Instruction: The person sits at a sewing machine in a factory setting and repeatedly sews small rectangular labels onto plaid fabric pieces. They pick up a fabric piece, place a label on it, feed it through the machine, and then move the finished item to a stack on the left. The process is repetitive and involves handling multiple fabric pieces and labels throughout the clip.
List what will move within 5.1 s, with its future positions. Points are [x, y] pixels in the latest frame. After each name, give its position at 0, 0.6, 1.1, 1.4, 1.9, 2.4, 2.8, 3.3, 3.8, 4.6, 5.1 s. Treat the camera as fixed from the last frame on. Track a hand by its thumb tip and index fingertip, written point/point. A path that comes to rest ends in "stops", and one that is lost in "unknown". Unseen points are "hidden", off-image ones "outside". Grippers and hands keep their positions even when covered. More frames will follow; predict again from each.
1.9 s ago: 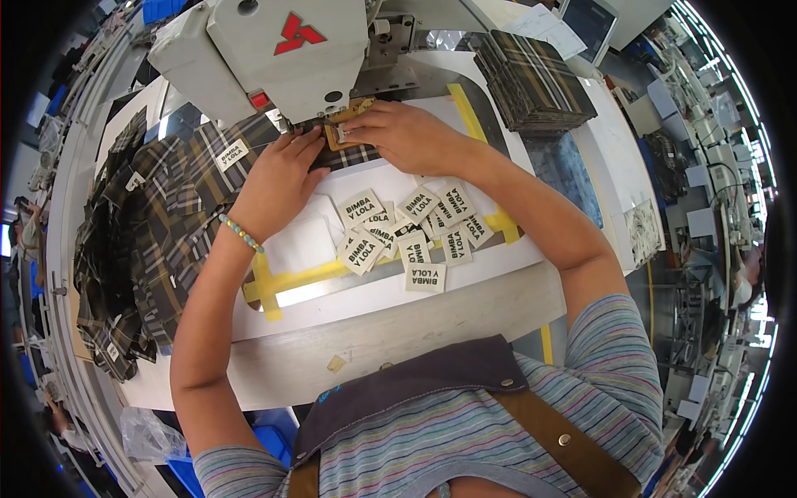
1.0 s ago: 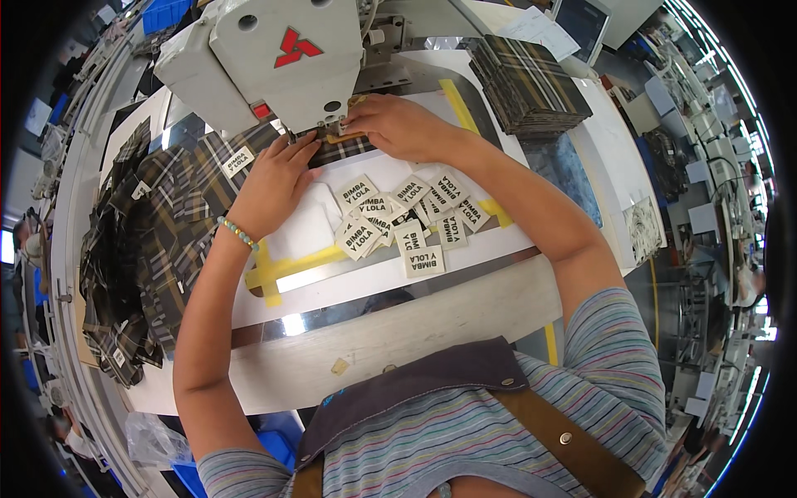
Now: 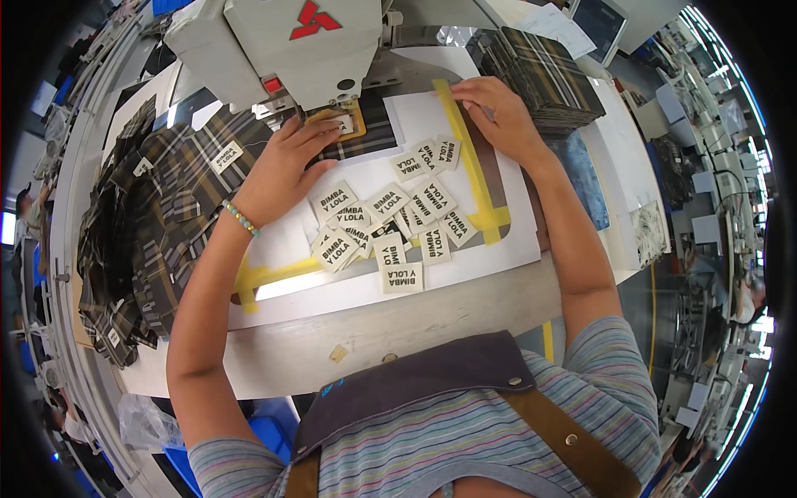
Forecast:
plaid fabric piece with label: [350, 134] [354, 136] [352, 130] [352, 127] [332, 131] [340, 138] [337, 136] [334, 141] [333, 140] [244, 151] [252, 139]
left hand: [324, 162]/[333, 132] [330, 162]/[341, 134] [331, 154]/[340, 126] [320, 145]/[332, 121] [286, 162]/[284, 136] [302, 154]/[292, 147] [305, 156]/[295, 155] [294, 171]/[283, 169] [305, 160]/[297, 165] [214, 191]/[205, 191] [268, 173]/[261, 135]
right hand: [468, 105]/[454, 93] [470, 108]/[458, 100] [471, 112]/[458, 103] [457, 121]/[442, 109] [386, 141]/[377, 122] [382, 155]/[395, 139] [391, 133]/[396, 131] [580, 1]/[594, 12] [436, 77]/[438, 53] [410, 174]/[412, 158] [358, 197]/[357, 178]

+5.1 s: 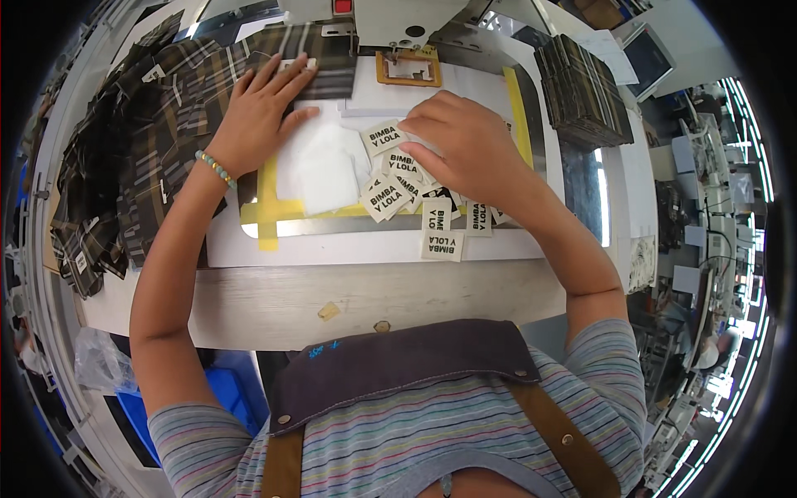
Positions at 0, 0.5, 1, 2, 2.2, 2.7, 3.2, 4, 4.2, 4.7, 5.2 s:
plaid fabric piece with label: [299, 65] [278, 59] [279, 66] stops
thin white backing sheet: [330, 168] [330, 168] [330, 168] [334, 141] [351, 134] [438, 87] [414, 81] [414, 79] [413, 78] stops
left hand: [306, 104]/[309, 64] [287, 97]/[278, 57] [349, 210]/[342, 118] [349, 166]/[350, 96] [348, 168]/[350, 115] [346, 136]/[354, 101] [397, 155]/[405, 113] [391, 151]/[398, 100] [391, 153]/[396, 100] [409, 150]/[403, 89] [360, 158]/[365, 103]
right hand: [407, 151]/[409, 131] [379, 157]/[381, 140] [366, 148]/[369, 134] [350, 130]/[360, 123] [376, 115]/[381, 112] [470, 83]/[468, 81] [438, 71]/[436, 72] [423, 134]/[421, 94] [421, 132]/[420, 93] [418, 134]/[420, 95] [589, 113]/[593, 97]

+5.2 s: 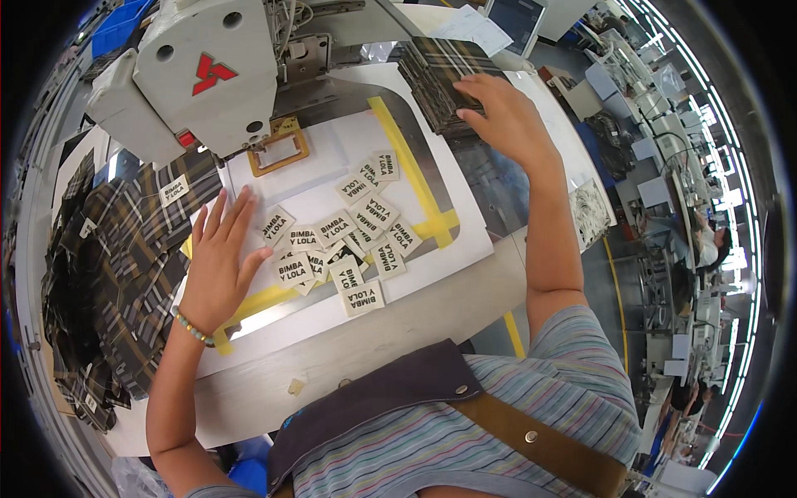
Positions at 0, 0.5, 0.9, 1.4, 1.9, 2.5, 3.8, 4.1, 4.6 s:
plaid fabric piece: [458, 68] [457, 71] [416, 69] [366, 126] [295, 148] [270, 170] [262, 179] stops
BIMBA Y LOLA label: [275, 224] [275, 224] [275, 224] [275, 224] [275, 224] [275, 224] [275, 224] [275, 224] [278, 207]
left hand: [267, 249]/[253, 198] [281, 267]/[269, 215] [330, 211]/[340, 169] [336, 167]/[344, 154] [266, 207]/[274, 194] [242, 233]/[245, 205] [239, 237]/[243, 208] [236, 232]/[237, 208] [268, 219]/[269, 208]
right hand: [460, 103]/[459, 84] [476, 100]/[473, 94] [400, 104]/[397, 98] [398, 165]/[397, 158] [353, 166]/[350, 165] [347, 186]/[333, 165] [352, 182]/[340, 168] [313, 215]/[301, 206] [313, 203]/[313, 204]

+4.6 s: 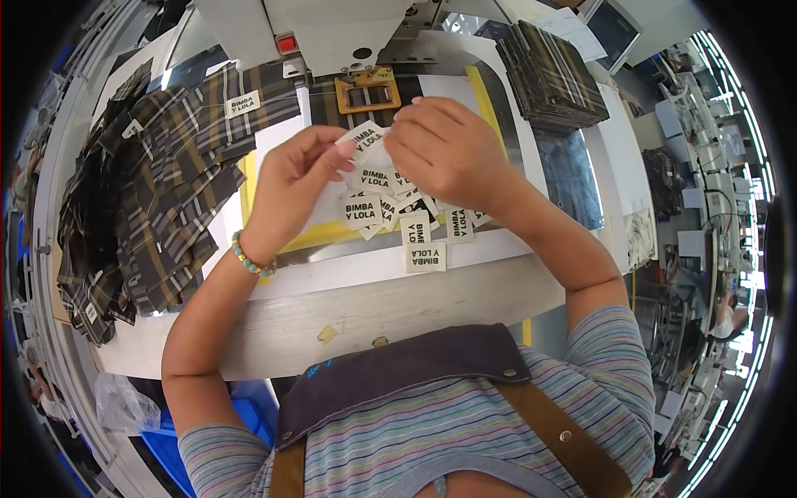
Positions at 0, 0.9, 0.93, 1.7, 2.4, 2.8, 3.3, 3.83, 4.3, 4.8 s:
plaid fabric piece: [364, 101] [364, 101] [364, 101] [379, 105] [371, 109] [373, 109] [372, 112] [375, 100] [399, 97] [401, 102]
BIMBA Y LOLA label: [365, 141] [375, 97] [372, 96] [369, 95] [357, 97] [358, 99] [357, 97] [357, 85] [366, 85] [353, 94]
left hand: [348, 152]/[349, 142] [341, 129]/[341, 114] [342, 130]/[343, 114] [357, 143]/[359, 106] [327, 141]/[329, 106] [326, 139]/[330, 106] [326, 135]/[329, 106] [300, 124]/[304, 96] [307, 128]/[316, 101] [334, 131]/[346, 105]
right hand: [402, 148]/[403, 149] [388, 86]/[385, 84] [384, 86]/[382, 83] [400, 107]/[385, 98] [387, 109]/[362, 106] [385, 109]/[361, 106] [381, 104]/[356, 104] [386, 94]/[363, 90] [471, 84]/[458, 71] [468, 89]/[456, 78]

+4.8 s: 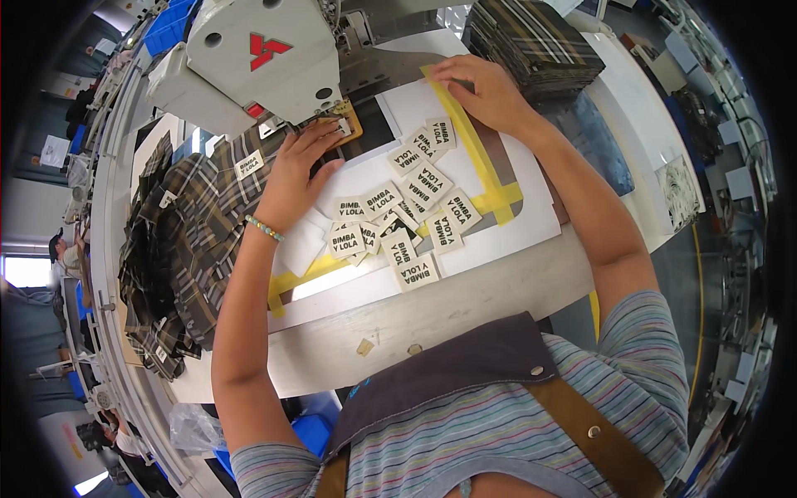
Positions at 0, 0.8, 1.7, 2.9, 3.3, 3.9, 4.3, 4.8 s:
plaid fabric piece: [352, 133] [346, 129] [328, 133] [258, 175] [242, 188] [242, 188] [242, 188] [259, 165]
BIMBA Y LOLA label: [339, 126] [335, 124] [325, 123] [249, 186] [240, 205] [240, 205] [240, 205] [241, 181]
thin white backing sheet: [305, 243] [305, 243] [305, 243] [305, 243] [305, 243] [305, 243] [312, 222] [377, 124]
left hand: [335, 164]/[338, 137] [333, 161]/[337, 133] [297, 168]/[288, 149] [227, 210]/[217, 209] [308, 179]/[311, 163] [336, 254]/[318, 166] [335, 238]/[326, 187] [305, 188]/[299, 156]
right hand: [447, 85]/[433, 78] [443, 91]/[430, 86] [385, 136]/[371, 122] [407, 151]/[404, 139] [346, 218]/[335, 215] [340, 217]/[347, 202] [346, 195]/[355, 185] [420, 117]/[431, 113]

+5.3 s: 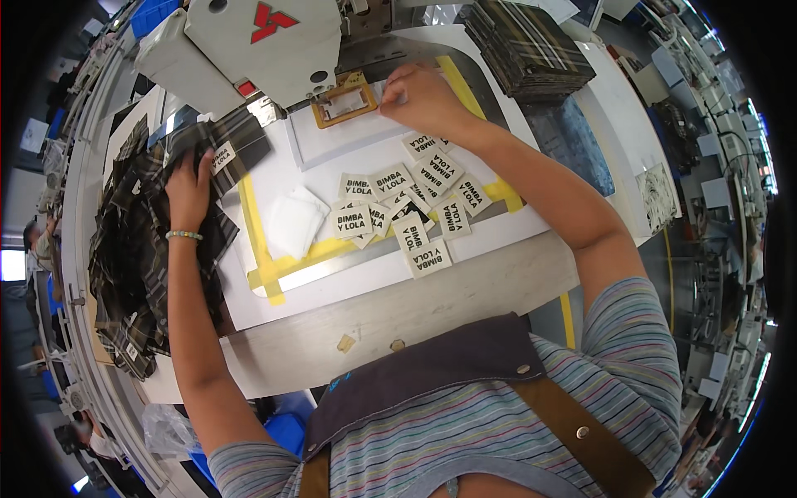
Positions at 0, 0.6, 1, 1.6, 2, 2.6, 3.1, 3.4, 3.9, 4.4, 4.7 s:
plaid fabric piece: hidden hidden hidden hidden [531, 34] [529, 30] [532, 29] [532, 28] [457, 106] [450, 125] [432, 115]
left hand: [207, 156]/[195, 149] [284, 189]/[289, 163] [366, 177]/[357, 134] [377, 176]/[350, 123] [371, 173]/[346, 122] [382, 200]/[372, 150] [384, 211]/[380, 168] [388, 207]/[388, 166] [408, 131]/[419, 114] [403, 145]/[411, 133] [381, 128]/[389, 116]
right hand: [382, 113]/[391, 111] [398, 135]/[393, 104] [371, 151]/[371, 116] [372, 148]/[369, 113] [403, 110]/[408, 96] [539, 65]/[536, 59] [540, 70]/[536, 63] [544, 54]/[541, 49] [504, 42]/[499, 35] [526, 22]/[543, 18] [458, 141]/[452, 103]

